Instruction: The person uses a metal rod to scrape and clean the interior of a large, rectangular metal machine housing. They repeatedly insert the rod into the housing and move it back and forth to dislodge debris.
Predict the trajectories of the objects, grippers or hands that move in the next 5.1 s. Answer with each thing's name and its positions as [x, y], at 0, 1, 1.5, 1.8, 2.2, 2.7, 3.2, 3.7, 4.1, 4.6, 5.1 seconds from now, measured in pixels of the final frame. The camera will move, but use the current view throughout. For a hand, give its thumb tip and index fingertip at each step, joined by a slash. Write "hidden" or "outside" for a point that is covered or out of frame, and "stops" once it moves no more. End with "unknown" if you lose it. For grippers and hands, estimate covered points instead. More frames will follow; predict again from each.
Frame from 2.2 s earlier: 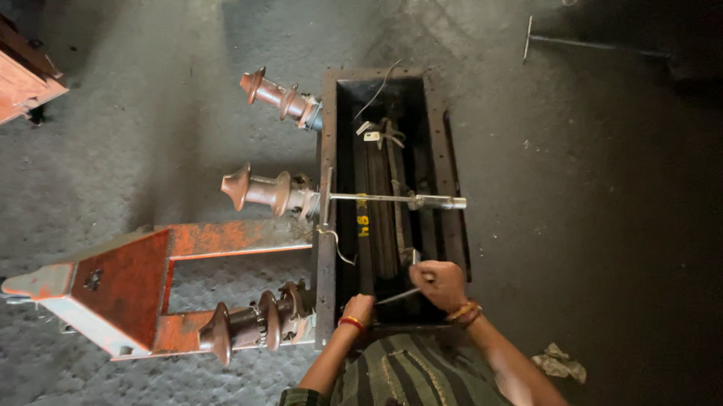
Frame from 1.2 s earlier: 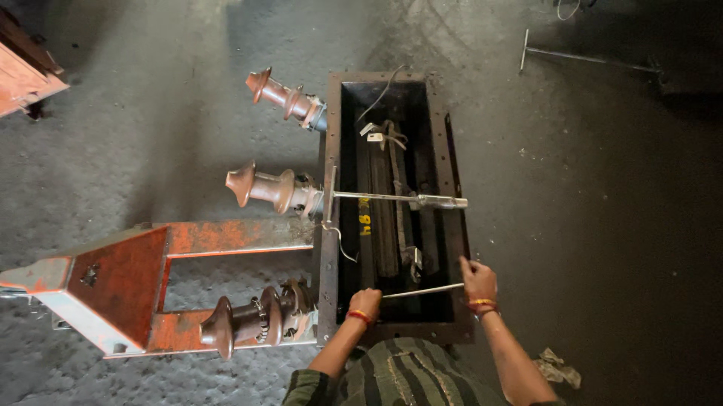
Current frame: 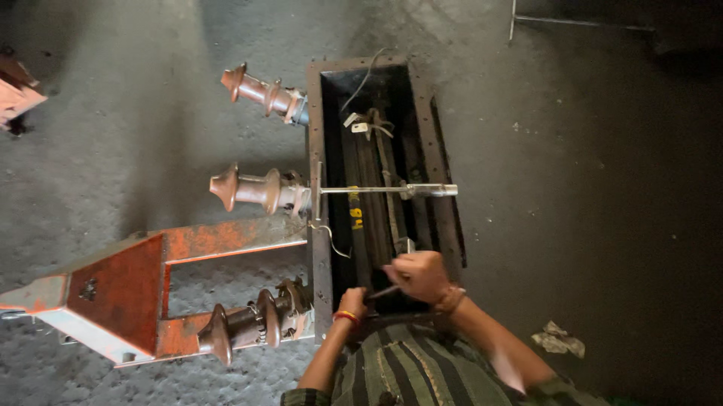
long metal rod wrench: [386, 291] [420, 276] [406, 259] [352, 280] [317, 272] [384, 284] [421, 294] [397, 272] [408, 280] [374, 277] [389, 291]
left hand: [370, 300]/[369, 294] [376, 294]/[376, 290] [372, 289]/[381, 274] [370, 291]/[373, 275] [368, 285]/[368, 277] [375, 293]/[373, 297] [372, 301]/[374, 300] [368, 297]/[370, 289] [368, 301]/[373, 291] [368, 296]/[370, 284] [375, 305]/[369, 301]
right hand: [387, 270]/[404, 276] [453, 232]/[457, 238] [419, 217]/[429, 228] [324, 283]/[345, 270] [292, 278]/[302, 267] [379, 286]/[381, 288] [455, 256]/[457, 265] [400, 234]/[410, 237] [426, 246]/[437, 257] [355, 260]/[372, 258] [384, 276]/[407, 274]

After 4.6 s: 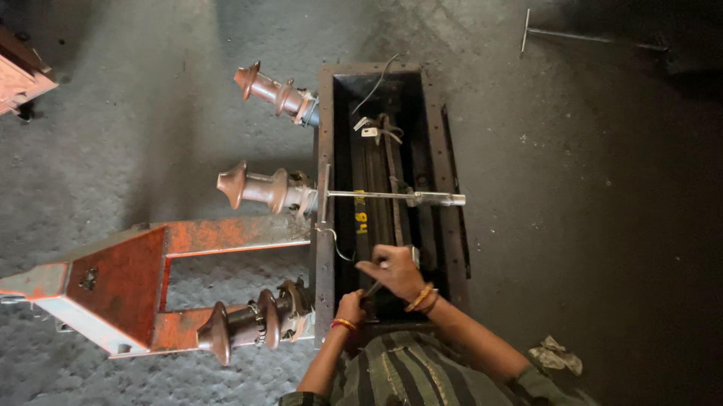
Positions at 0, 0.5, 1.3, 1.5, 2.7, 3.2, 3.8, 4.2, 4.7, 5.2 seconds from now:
long metal rod wrench: [376, 283] [390, 299] [413, 282] [423, 286] [336, 283] [351, 298] [430, 306] [427, 301] [406, 289] [394, 282]
left hand: [369, 301]/[371, 290] [375, 311]/[369, 306] [376, 297]/[365, 297] [382, 298]/[372, 296] [378, 312]/[380, 296] [375, 315]/[371, 301] [380, 323]/[374, 319] [383, 318]/[377, 315] [369, 298]/[361, 299] [358, 288]/[350, 289]
right hand: [359, 265]/[376, 265] [387, 283]/[410, 283] [443, 226]/[449, 239] [462, 238]/[465, 259] [299, 286]/[327, 276] [331, 307]/[349, 296] [460, 276]/[472, 286] [466, 266]/[469, 272] [449, 257]/[455, 263] [410, 280]/[416, 273]

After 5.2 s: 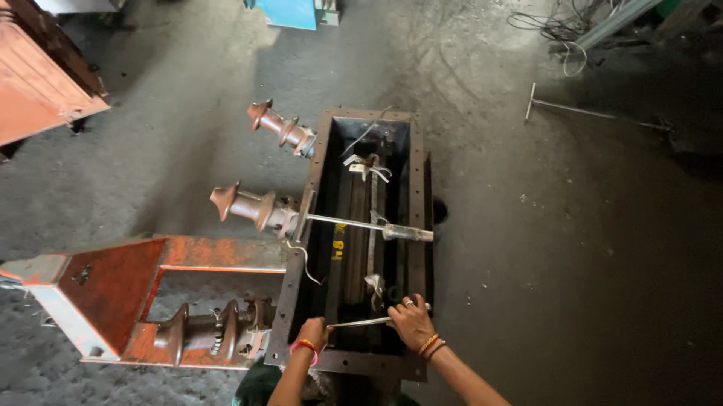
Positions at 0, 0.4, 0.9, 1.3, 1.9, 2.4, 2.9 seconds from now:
long metal rod wrench: [371, 321] [368, 307] [339, 318] [332, 324] [344, 330] [377, 329] [385, 327]
left hand: [336, 324]/[327, 324] [336, 325]/[332, 319] [332, 331]/[328, 321] [335, 332]/[330, 327] [332, 345]/[327, 337] [331, 342]/[332, 336] [330, 348]/[333, 341]
right hand: [384, 320]/[391, 314] [385, 302]/[393, 298] [351, 317]/[357, 315] [339, 321]/[347, 321] [364, 327]/[370, 328] [407, 330]/[410, 322] [412, 326]/[419, 308]

